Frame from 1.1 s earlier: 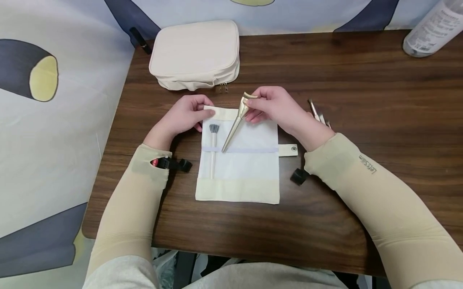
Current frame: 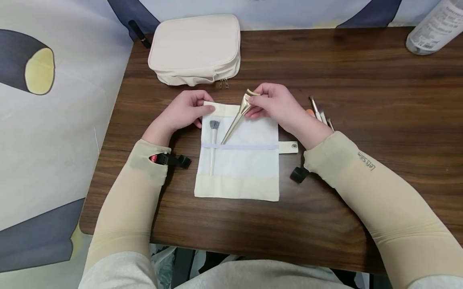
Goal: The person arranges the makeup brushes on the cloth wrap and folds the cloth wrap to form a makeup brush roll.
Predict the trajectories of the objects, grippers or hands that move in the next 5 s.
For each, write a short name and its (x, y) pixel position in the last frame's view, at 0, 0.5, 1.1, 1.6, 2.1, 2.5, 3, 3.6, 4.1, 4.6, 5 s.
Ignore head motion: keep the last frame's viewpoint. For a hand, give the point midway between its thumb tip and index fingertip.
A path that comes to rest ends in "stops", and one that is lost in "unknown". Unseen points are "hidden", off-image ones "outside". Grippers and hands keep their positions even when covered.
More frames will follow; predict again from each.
gold angled makeup brush: (237, 119) (237, 126) (233, 132) (231, 138) (229, 140) (229, 142) (229, 142) stops
right hand: (244, 101) (240, 103) (236, 113) (234, 117) stops

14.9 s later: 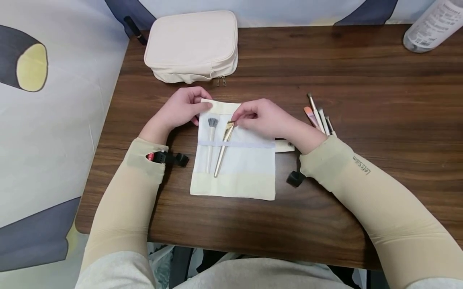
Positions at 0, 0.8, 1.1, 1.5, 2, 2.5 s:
right hand: (230, 120) (234, 115) (235, 115) (237, 114) (241, 114) (244, 112)

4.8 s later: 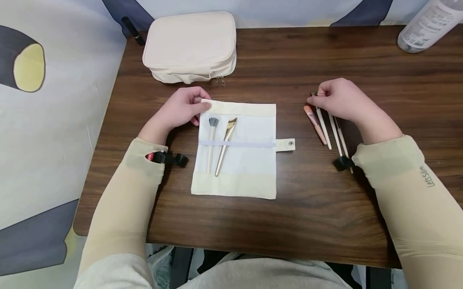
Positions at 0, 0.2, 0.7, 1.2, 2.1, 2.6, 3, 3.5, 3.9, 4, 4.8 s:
right hand: (310, 102) (313, 102) (314, 104) (313, 108) (313, 98) (309, 95) (306, 96) (304, 97) (303, 97) stops

